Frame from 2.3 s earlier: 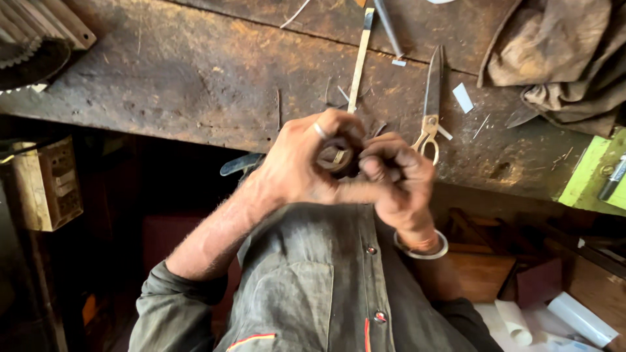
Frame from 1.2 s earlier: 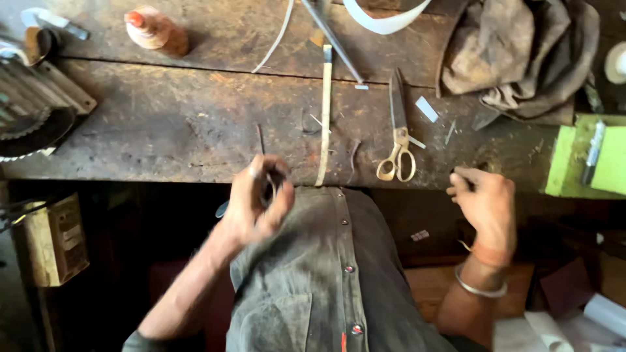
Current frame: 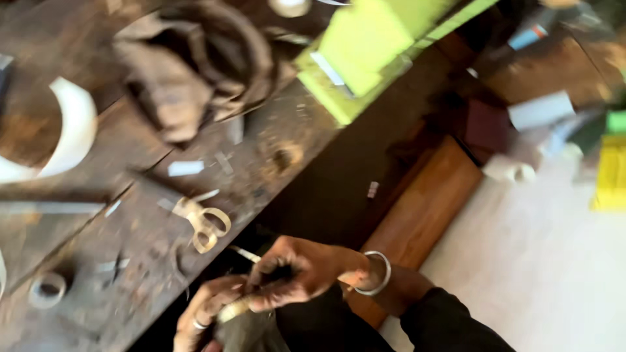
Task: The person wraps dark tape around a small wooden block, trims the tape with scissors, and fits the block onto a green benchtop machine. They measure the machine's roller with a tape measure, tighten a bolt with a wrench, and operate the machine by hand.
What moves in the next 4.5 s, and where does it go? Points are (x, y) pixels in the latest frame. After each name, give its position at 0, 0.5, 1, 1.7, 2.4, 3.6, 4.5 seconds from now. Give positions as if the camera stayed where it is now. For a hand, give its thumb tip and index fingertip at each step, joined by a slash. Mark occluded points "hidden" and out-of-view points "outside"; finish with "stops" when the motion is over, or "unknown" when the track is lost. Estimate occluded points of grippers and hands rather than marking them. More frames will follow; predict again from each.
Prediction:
yellow measuring tape: (236, 308) (428, 263) outside (590, 67) (523, 78) (579, 75) (541, 79)
flat wooden block with dark tape bands: hidden hidden hidden (538, 38) (538, 38) (538, 38) outside
stepped round wooden roller: hidden hidden outside outside outside outside (513, 21)
left hand: (237, 321)/(239, 292) (290, 251)/(291, 255) (525, 106)/(561, 108) (480, 94)/(482, 104) (557, 96)/(551, 97) (559, 73)/(592, 73) (518, 72)/(538, 68)
right hand: (263, 306)/(252, 299) (463, 262)/(462, 231) outside (576, 43)/(567, 52) (509, 56)/(496, 69) outside outside

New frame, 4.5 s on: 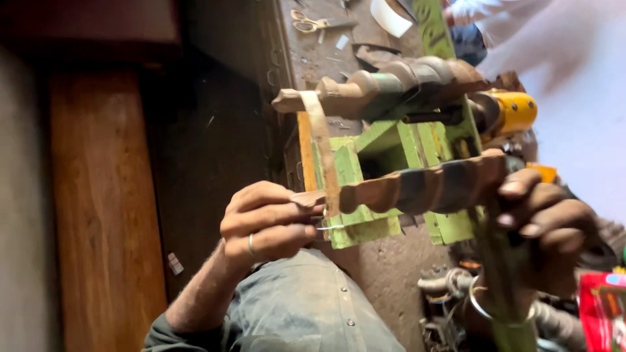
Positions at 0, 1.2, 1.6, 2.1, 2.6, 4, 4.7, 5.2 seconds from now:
yellow measuring tape: (322, 147) (334, 104) (333, 127) (341, 118) (329, 121) (326, 129) (322, 132) (289, 163)
flat wooden block with dark tape bands: (411, 191) (360, 151) (360, 151) (360, 151) (360, 151) (387, 180) (386, 180) (352, 196)
stepped round wooden roller: (401, 88) (403, 94) (403, 94) (403, 94) (403, 94) (412, 93) (405, 91) (366, 104)
green slotted metal arm: (484, 186) (392, 162) (392, 162) (392, 162) (392, 162) (441, 146) (449, 142) (448, 148)
left hand: (310, 222)/(310, 224) (301, 170)/(292, 161) (306, 174)/(289, 157) (316, 169)/(295, 147) (315, 164)/(288, 135) (313, 178)/(282, 141) (310, 173)/(247, 137) (294, 201)/(211, 193)
right hand: (568, 236)/(527, 231) (306, 204)/(311, 187) (293, 229)/(296, 229) (302, 231)/(303, 237) (453, 223)/(435, 199) (472, 157)/(417, 156) (478, 180)/(438, 162) (520, 193)/(512, 192)

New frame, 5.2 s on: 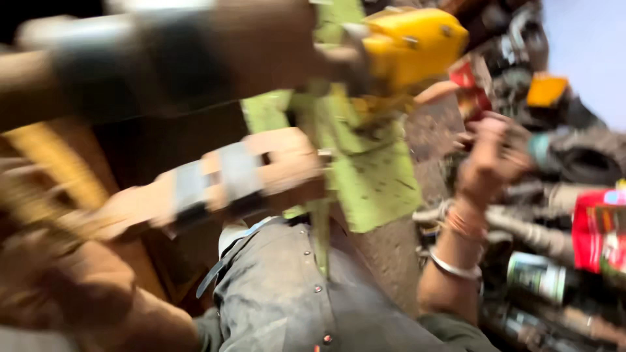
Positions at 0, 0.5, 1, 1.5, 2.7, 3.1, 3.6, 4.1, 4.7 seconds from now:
yellow measuring tape: (49, 176) (36, 174) stops
steel open-ended wrench: hidden (393, 126) (464, 158) (358, 210) (358, 191) (348, 198) (360, 200) (424, 144) (380, 218)
flat wooden block with dark tape bands: (215, 186) (174, 196) (187, 194) (190, 197) (192, 193) (196, 192) (194, 196) (200, 195) (195, 195)
left hand: (74, 229)/outside (248, 196)/(184, 147) (300, 206)/(227, 126) (314, 210)/(237, 136) (329, 196)/(233, 121) (332, 200)/(238, 124) (337, 199)/(237, 127) (347, 202)/(242, 138) (341, 193)/(239, 131)
right hand: (486, 129)/(477, 129) (387, 135)/(396, 133) (510, 133)/(488, 133) (376, 217)/(382, 204) (385, 243)/(389, 243) (375, 246)/(373, 250) (361, 242)/(362, 203) (392, 146)/(408, 118) (387, 251)/(399, 232)

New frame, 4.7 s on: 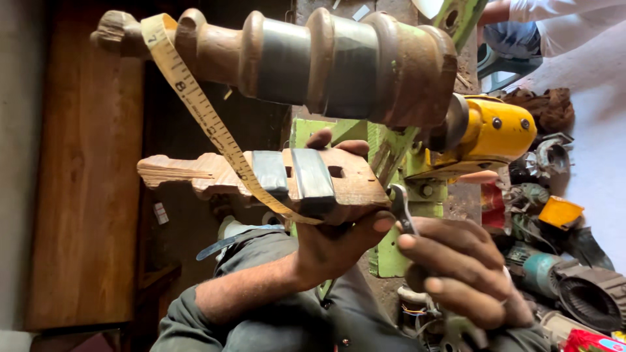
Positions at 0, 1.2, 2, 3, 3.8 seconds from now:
yellow measuring tape: (207, 117) (207, 117) (282, 120) (247, 113) (251, 93)
steel open-ended wrench: (423, 259) (452, 245) (250, 264) (185, 262) (155, 229)
left hand: (391, 226)/(320, 144) (393, 212)/(324, 133) (215, 278)/(230, 211) (220, 204)/(203, 170) (206, 150)/(157, 111)
right hand: (417, 293)/(442, 275) (440, 222)/(475, 212) (277, 238)/(282, 223) (264, 234)/(267, 218) (239, 212)/(245, 209)

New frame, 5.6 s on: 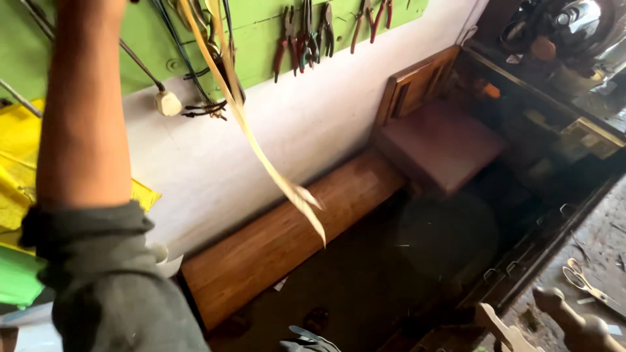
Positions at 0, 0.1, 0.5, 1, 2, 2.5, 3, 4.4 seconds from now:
right hand: (472, 295)/(477, 282) (474, 290)/(479, 279) outside outside outside outside outside outside

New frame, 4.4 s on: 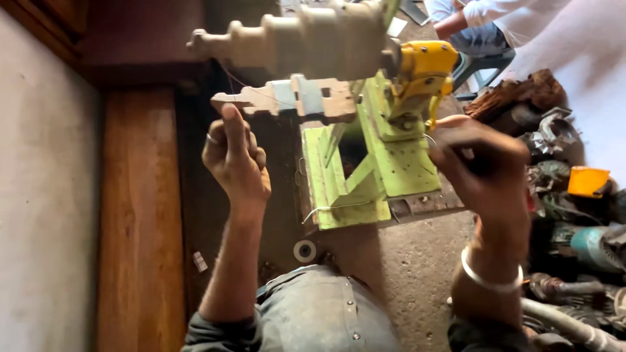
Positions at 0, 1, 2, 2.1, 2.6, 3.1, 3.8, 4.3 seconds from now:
stepped round wooden roller: (298, 44) (298, 44) (296, 39) (296, 39) (305, 51) (306, 55) (302, 46) (302, 46)
right hand: (433, 152)/(438, 150) (389, 12)/(395, 13) (392, 56)/(390, 50) (389, 60)/(387, 51) (389, 68)/(385, 59) (395, 44)/(400, 47) (391, 42)/(389, 40) (475, 9)/(465, 11)

